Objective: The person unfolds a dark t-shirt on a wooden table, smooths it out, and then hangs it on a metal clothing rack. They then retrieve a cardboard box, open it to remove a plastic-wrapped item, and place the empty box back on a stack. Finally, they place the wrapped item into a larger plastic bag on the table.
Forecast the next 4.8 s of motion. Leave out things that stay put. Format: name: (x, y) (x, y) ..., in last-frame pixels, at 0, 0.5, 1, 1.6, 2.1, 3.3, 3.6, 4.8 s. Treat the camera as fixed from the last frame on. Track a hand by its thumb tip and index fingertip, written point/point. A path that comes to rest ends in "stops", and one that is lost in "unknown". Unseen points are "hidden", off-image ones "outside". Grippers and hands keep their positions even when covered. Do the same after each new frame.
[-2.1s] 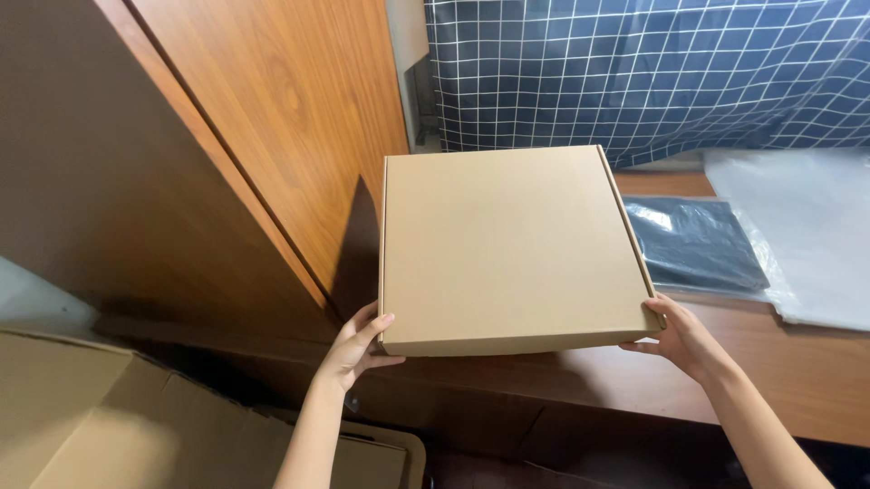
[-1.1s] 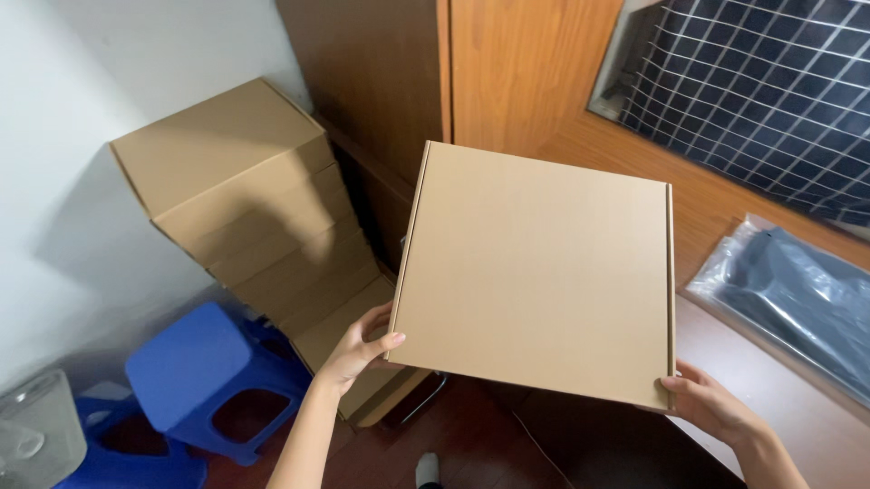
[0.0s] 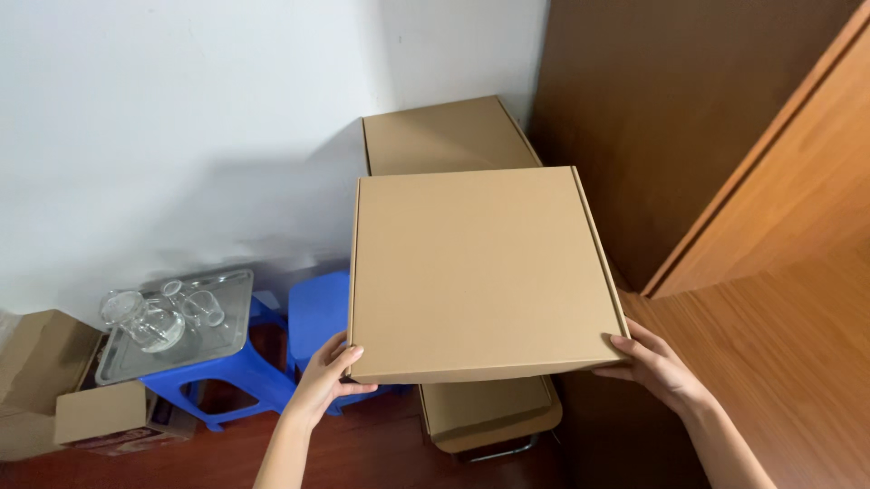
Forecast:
flat brown cardboard box: (481, 269) (456, 182) (448, 105) (434, 84) (446, 85) (443, 112) (443, 112) hidden
left hand: (362, 348)/(367, 327) (362, 258)/(369, 254) (371, 195)/(369, 191) (373, 163)/(346, 167) (380, 164)/(360, 170) (449, 229)/(443, 251) (503, 253)/(481, 270) outside
right hand: (614, 338)/(596, 320) (581, 243)/(570, 234) (542, 172)/(538, 166) (514, 152)/(530, 147) (526, 152)/(535, 155) (628, 288)/(616, 314) (710, 399)/(707, 421) outside

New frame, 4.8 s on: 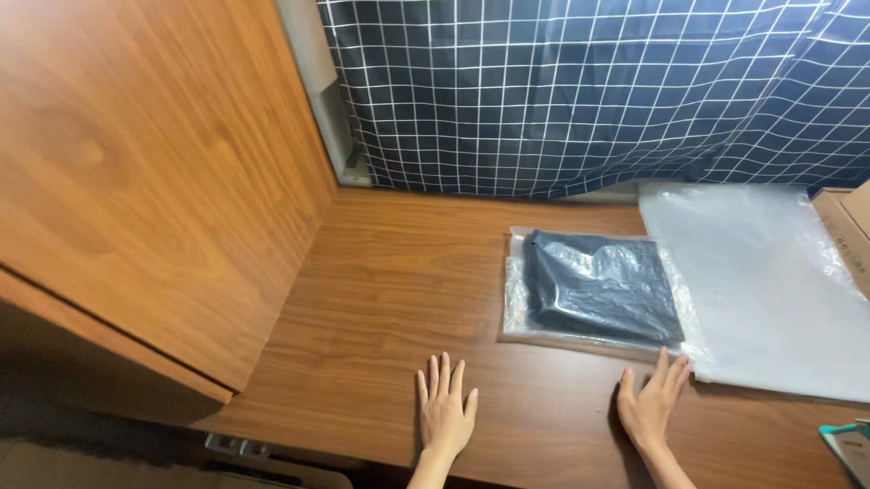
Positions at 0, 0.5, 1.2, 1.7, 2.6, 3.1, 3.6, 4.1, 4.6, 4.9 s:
clear plastic bag with dark folded garment: (595, 289) (594, 291) (547, 267) (544, 270) (522, 252) (522, 246) (524, 241) (521, 281) (518, 293) (515, 290)
left hand: (475, 391)/(461, 361) (515, 337)/(514, 310) (463, 309)/(460, 292) (465, 306)/(464, 290) (447, 288)/(456, 265) (444, 270)/(448, 257) (436, 228)/(439, 253) (439, 288)/(442, 290) (434, 354)/(437, 360) (431, 351)/(426, 374)
right hand: (630, 374)/(666, 350) (615, 342)/(640, 317) (570, 313)/(586, 286) (620, 315)/(641, 302) (579, 284)/(589, 266) (605, 272)/(599, 268) (613, 223)/(604, 227) (598, 310)/(601, 312) (616, 367)/(606, 362) (624, 369)/(610, 361)

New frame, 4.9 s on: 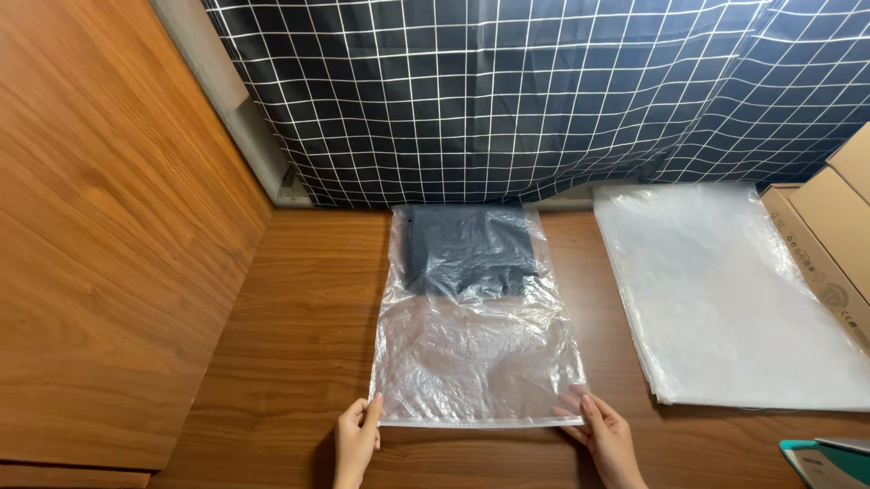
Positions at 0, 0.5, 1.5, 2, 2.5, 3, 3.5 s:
left hand: (380, 398)/(375, 425) (386, 408)/(378, 427) (373, 421)/(369, 441) (375, 421)/(372, 443) (372, 420)/(370, 443) (365, 416)/(364, 440) (362, 413)/(362, 438)
right hand: (585, 400)/(571, 389) (528, 415)/(516, 407) (376, 427)/(377, 444) (380, 426)/(381, 439) (408, 424)/(412, 434) (463, 421)/(464, 428) (532, 427)/(529, 429)

